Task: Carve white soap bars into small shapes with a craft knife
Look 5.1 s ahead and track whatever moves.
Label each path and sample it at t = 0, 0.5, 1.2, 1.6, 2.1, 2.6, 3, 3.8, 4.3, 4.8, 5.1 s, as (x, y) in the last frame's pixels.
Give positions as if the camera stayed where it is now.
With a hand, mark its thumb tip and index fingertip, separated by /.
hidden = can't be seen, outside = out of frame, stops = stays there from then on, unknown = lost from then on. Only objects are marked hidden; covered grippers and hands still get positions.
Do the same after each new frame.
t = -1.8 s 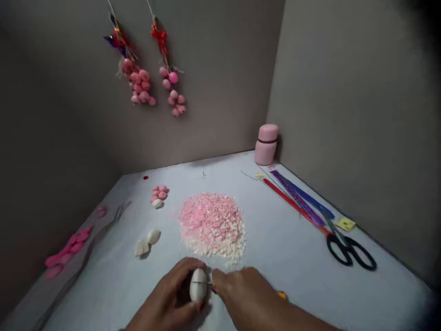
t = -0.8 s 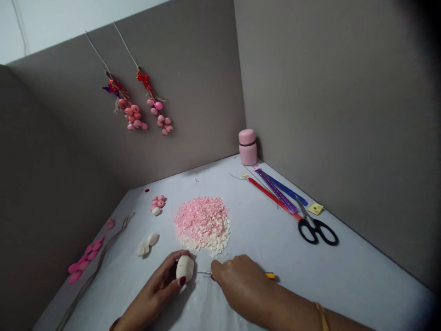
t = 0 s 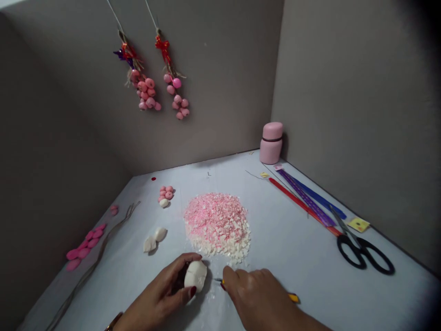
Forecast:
right hand: (236, 286)/(230, 289) (227, 281)/(226, 291) (237, 289)/(225, 289) (241, 296)/(227, 290) (247, 298)/(231, 292) (249, 297)/(233, 293) (241, 290)/(236, 293) (228, 282)/(224, 289) (234, 293)/(226, 293) (233, 290)/(228, 292) (239, 294)/(229, 291)

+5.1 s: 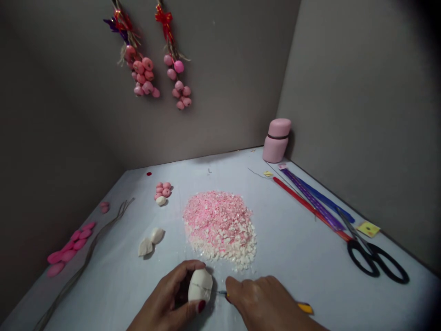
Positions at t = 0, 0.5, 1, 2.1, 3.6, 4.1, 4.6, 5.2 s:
white oval soap bar: (201, 287) (200, 287) (198, 286) (198, 285) (204, 309) (201, 304) stops
yellow-handled craft knife: (225, 293) (227, 295) (231, 291) (220, 268) (233, 285) (233, 301) (219, 301) (218, 304)
left hand: (203, 299)/(208, 271) (202, 301)/(206, 271) (200, 301)/(203, 271) (183, 292)/(194, 279) (208, 328)/(216, 289) (203, 327)/(209, 284) (202, 329)/(208, 284) outside/(209, 287)
right hand: (244, 302)/(234, 300) (254, 307)/(240, 302) (257, 305)/(243, 300) (200, 298)/(206, 267) (241, 290)/(247, 312) (248, 310)/(240, 318) (231, 306)/(225, 307) (231, 305)/(223, 304)

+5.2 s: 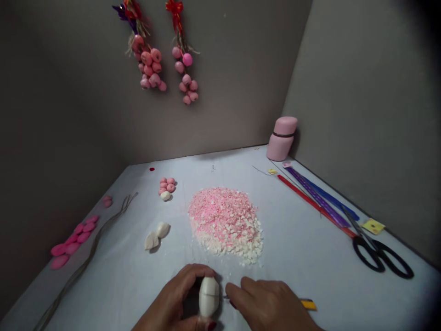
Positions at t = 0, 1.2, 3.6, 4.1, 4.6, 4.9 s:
white oval soap bar: (209, 296) (210, 297) (199, 297) (198, 296) (206, 294) (210, 305)
yellow-handled craft knife: (225, 297) (228, 299) (227, 299) (238, 284) (237, 275) (235, 270)
left hand: (217, 328)/(219, 280) (214, 319)/(217, 279) (200, 324)/(207, 277) (202, 320)/(207, 279) (200, 307)/(206, 275) (200, 313)/(213, 301)
right hand: (238, 298)/(231, 297) (251, 308)/(239, 308) (248, 304)/(241, 304) (252, 293)/(246, 299) (244, 280)/(246, 294) (241, 275)/(244, 290)

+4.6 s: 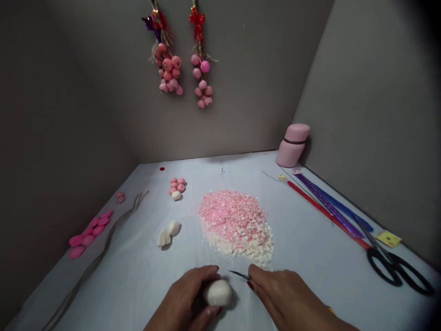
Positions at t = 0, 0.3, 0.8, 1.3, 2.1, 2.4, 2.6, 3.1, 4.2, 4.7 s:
white oval soap bar: (218, 293) (224, 304) stops
yellow-handled craft knife: (247, 278) (246, 273) (247, 275) (249, 270) (244, 301) (244, 304) (243, 304) stops
left hand: (212, 306)/(219, 274) (213, 312)/(228, 301) (220, 319)/(223, 301) (220, 328)/(233, 275) outside/(235, 287) outside/(236, 288) (227, 327)/(236, 292) (233, 325)/(235, 293) (227, 319)/(235, 290) (228, 319)/(234, 289)
right hand: (255, 283)/(257, 298) (252, 278)/(255, 293) (253, 280)/(256, 294) (257, 276)/(258, 291) (259, 308)/(255, 315) (255, 310)/(255, 319) (252, 309)/(256, 318) (253, 309)/(251, 314) stops

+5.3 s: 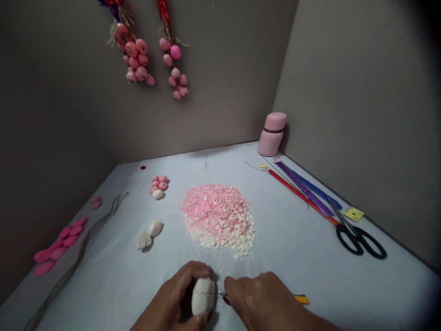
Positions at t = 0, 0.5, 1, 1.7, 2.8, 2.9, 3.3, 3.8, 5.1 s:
yellow-handled craft knife: (223, 294) (224, 295) (226, 296) (226, 299) (223, 297) (222, 296) (227, 294) (222, 288) (221, 282)
left hand: (209, 312)/(213, 284) (210, 313)/(212, 284) (209, 315)/(211, 285) (208, 315)/(211, 288) (204, 308)/(214, 288) (206, 309)/(213, 289) (208, 314)/(211, 284) (209, 305)/(216, 273) (213, 311)/(216, 274)
right hand: (240, 301)/(235, 304) (245, 307)/(236, 305) (246, 307)/(236, 303) (246, 304)/(241, 306) (250, 317)/(235, 316) (248, 316)/(234, 316) (248, 306)/(237, 303) (241, 295)/(232, 298) (238, 294)/(229, 293)

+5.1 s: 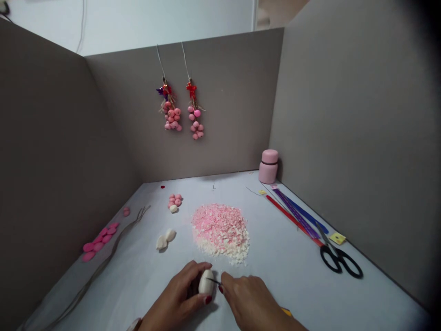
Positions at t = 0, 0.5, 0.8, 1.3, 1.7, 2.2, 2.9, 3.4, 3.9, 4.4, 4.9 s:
yellow-handled craft knife: (219, 283) (219, 283) (219, 285) (219, 285) (223, 288) (223, 291) (220, 289) (220, 290) (222, 292) (229, 262) hidden
left hand: (211, 295)/(215, 270) (211, 295)/(215, 269) (211, 295)/(215, 269) (212, 293)/(216, 271) (211, 292)/(215, 270) (210, 292)/(215, 269) (209, 292)/(215, 270) (210, 292)/(216, 271) (205, 287)/(211, 268) (205, 290)/(211, 267) (205, 296)/(214, 275)
right hand: (232, 294)/(225, 293) (233, 294)/(226, 294) (234, 296)/(226, 295) (234, 296)/(225, 296) (237, 295)/(230, 299) (245, 304)/(230, 301) (241, 303)/(227, 299) (237, 304)/(228, 299) (241, 308)/(229, 301) (236, 267)/(235, 274) unknown

